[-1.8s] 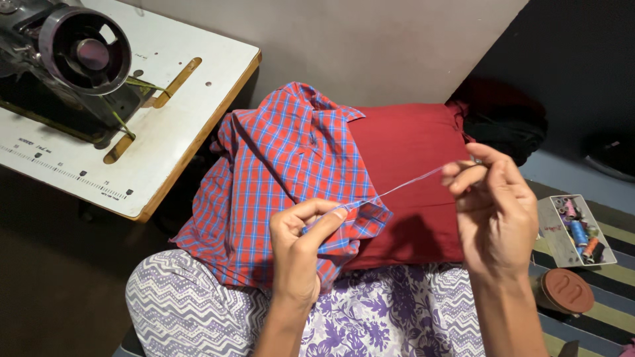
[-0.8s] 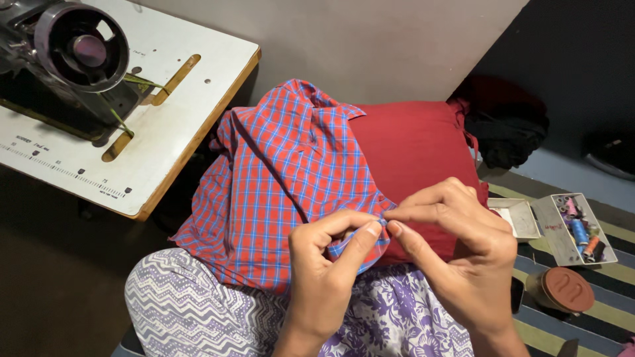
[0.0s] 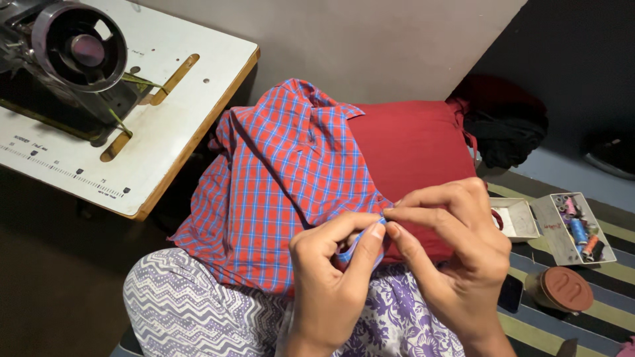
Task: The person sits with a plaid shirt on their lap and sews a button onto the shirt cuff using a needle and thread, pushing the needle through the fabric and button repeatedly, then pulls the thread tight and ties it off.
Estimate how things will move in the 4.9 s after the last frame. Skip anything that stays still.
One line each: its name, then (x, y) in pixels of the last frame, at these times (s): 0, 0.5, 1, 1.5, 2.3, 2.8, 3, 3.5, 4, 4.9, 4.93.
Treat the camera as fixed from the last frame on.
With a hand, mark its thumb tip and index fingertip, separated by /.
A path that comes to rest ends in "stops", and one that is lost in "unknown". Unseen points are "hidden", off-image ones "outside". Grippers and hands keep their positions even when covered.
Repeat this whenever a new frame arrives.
light blue thread strand: hidden (414, 220) (418, 196) (403, 210) hidden hidden hidden hidden hidden hidden hidden
left hand: (378, 226)/(385, 228) (384, 226)/(380, 216) (365, 221)/(373, 219) (372, 228)/(382, 228) (369, 218)/(367, 216) (364, 219)/(367, 218) (375, 226)/(373, 221) (373, 215)/(372, 212) (380, 224)/(373, 218) (376, 232)/(375, 234) (376, 232)/(375, 234)
right hand: (390, 230)/(398, 213) (428, 214)/(421, 219) (484, 187)/(452, 176) (433, 223)/(443, 208) (401, 233)/(407, 232) (409, 228)/(417, 208) (410, 231)/(411, 211) (402, 229)/(397, 227) (394, 226)/(400, 220) (405, 230)/(407, 227) (405, 231)/(408, 227)

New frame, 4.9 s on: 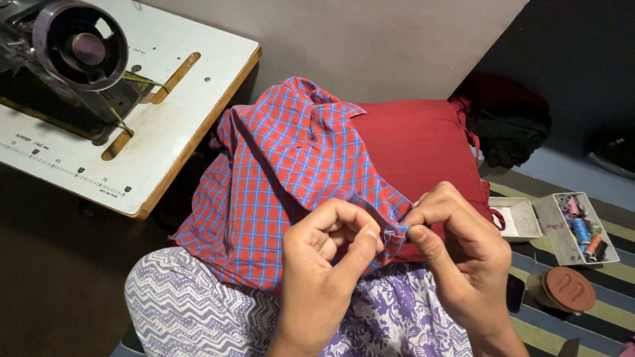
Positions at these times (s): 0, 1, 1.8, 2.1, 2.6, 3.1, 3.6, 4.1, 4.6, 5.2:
left hand: (375, 231)/(374, 233) (389, 250)/(376, 234) (384, 228)/(381, 233) (383, 242)/(372, 229) (380, 233)/(377, 239) (363, 229)/(362, 215) (378, 235)/(369, 231) (369, 235)/(369, 243) (374, 231)/(368, 219) (355, 223)/(347, 208)
right hand: (405, 230)/(408, 226) (409, 234)/(408, 228) (407, 233)/(406, 227) (405, 227)/(407, 221) (401, 228)/(403, 224) (405, 224)/(407, 221) (392, 231)/(402, 228) (391, 225)/(399, 225) (390, 227)/(401, 226) (400, 228)/(406, 229)

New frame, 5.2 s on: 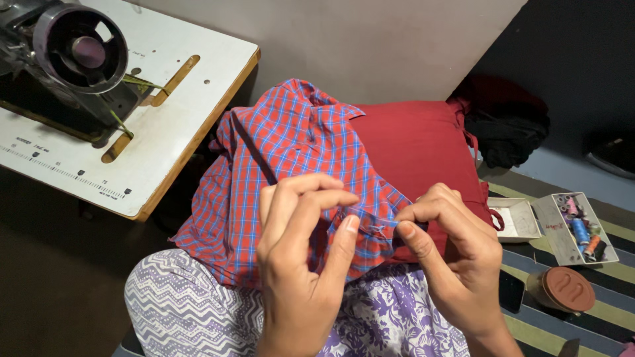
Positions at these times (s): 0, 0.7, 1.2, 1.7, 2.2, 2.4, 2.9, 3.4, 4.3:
left hand: (352, 222)/(345, 207) (373, 235)/(362, 240) (372, 228)/(364, 234) (380, 232)/(374, 221) (384, 233)/(378, 232) (384, 233)/(372, 232) (385, 232)/(382, 225) (384, 235)/(378, 233) (382, 230)/(375, 228)

